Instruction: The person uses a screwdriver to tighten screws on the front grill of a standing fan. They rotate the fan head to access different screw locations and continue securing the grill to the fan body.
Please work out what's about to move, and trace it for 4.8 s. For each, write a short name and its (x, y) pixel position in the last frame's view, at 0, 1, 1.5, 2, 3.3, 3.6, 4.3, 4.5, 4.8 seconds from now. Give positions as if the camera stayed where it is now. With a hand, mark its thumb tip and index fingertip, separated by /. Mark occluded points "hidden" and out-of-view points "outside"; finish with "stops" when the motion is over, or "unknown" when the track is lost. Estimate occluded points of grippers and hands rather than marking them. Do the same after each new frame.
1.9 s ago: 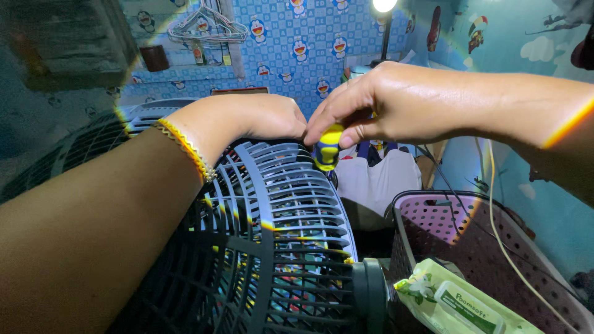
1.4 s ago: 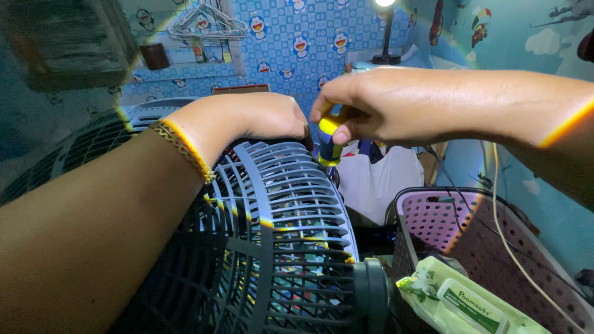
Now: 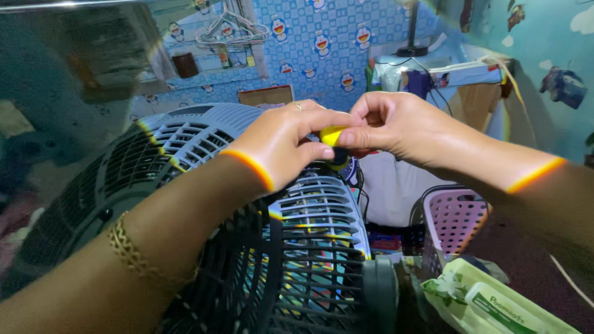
yellow and blue stubby screwdriver: (335, 147) (316, 151) (316, 158) (315, 146) hidden (315, 143) (318, 146) (319, 138) (320, 141)
left hand: (328, 158)/(349, 126) (325, 163)/(331, 134) (331, 138)/(321, 135) (327, 155)/(326, 141) (347, 130)/(343, 127) (320, 157)/(323, 137) (322, 157)/(320, 140) (337, 145)/(331, 127) (341, 142)/(315, 120)
right hand: (344, 136)/(352, 133) (337, 192)/(323, 182) (331, 186)/(322, 179) (332, 186)/(322, 178) (333, 185)/(328, 175) (333, 184)/(327, 173) (333, 184)/(327, 173) stops

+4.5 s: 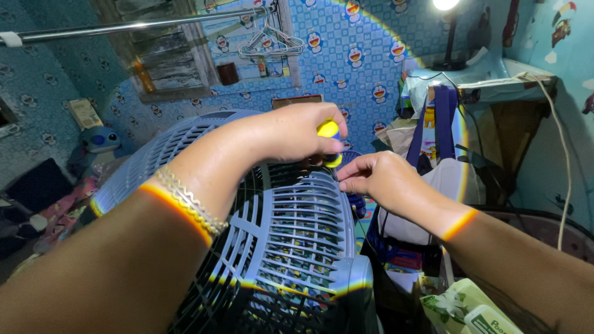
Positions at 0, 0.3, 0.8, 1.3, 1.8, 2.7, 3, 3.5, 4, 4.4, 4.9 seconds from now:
yellow and blue stubby screwdriver: (330, 145) (333, 148) (331, 145) (328, 134) (325, 142) (317, 143) (316, 141) (313, 143) (312, 146) (306, 150) (215, 208)
left hand: (345, 152)/(343, 135) (352, 150)/(331, 127) (344, 152)/(337, 134) (347, 139)/(329, 122) (341, 151)/(332, 132) (329, 154)/(323, 133) (328, 153)/(322, 129) (323, 155)/(321, 132) (320, 159)/(319, 138) (314, 164)/(312, 138) (223, 223)/(204, 191)
right hand: (344, 188)/(343, 179) (344, 185)/(345, 179) (343, 186)/(342, 178) (340, 187)/(341, 182) (345, 183)/(339, 184) (346, 174)/(343, 173) (346, 171)/(344, 169) (348, 173)/(342, 169) (342, 179)/(335, 175) (346, 181)/(341, 176) (305, 192)/(291, 189)

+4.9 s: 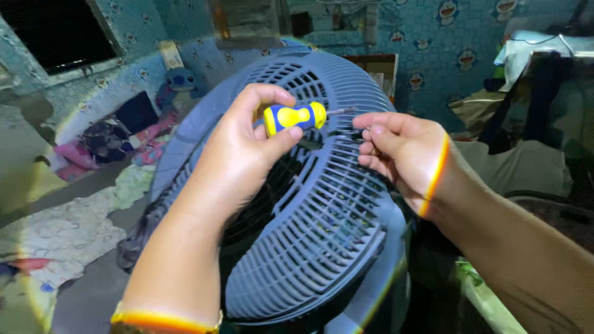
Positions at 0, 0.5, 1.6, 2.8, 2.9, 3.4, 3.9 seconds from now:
yellow and blue stubby screwdriver: (298, 118) (127, 216) (252, 312) (451, 179) (514, 144) (498, 111) (493, 98)
fan with gray plastic grill: (278, 190) (278, 190) (278, 190) (278, 190) (278, 190) (311, 153) (314, 167)
left hand: (302, 133)/(292, 101) (115, 230)/(128, 197) (245, 313)/(252, 304) (436, 190)/(474, 207) (470, 160)/(471, 156) (419, 51)/(421, 48) (393, 56)/(393, 52)
right hand: (374, 130)/(360, 126) (204, 223)/(201, 213) (294, 286)/(296, 292) (475, 179)/(446, 167) (531, 140)/(489, 144) (513, 100)/(486, 109) (511, 94)/(494, 92)

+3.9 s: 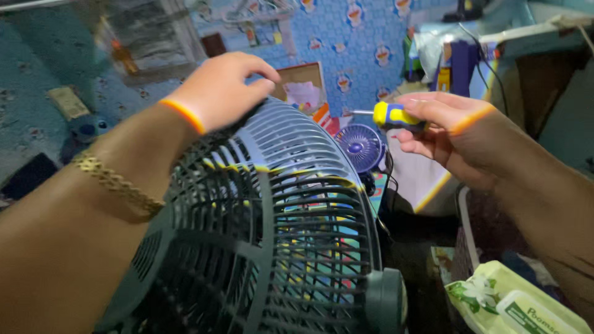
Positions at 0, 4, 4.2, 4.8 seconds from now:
yellow and blue stubby screwdriver: (397, 116) hidden (280, 66) (269, 74)
fan with gray plastic grill: (237, 223) (299, 229) (293, 232) (292, 218)
left hand: (270, 89)/(272, 82) (268, 87)/(274, 93) (269, 89)/(275, 95) (267, 93)/(273, 100)

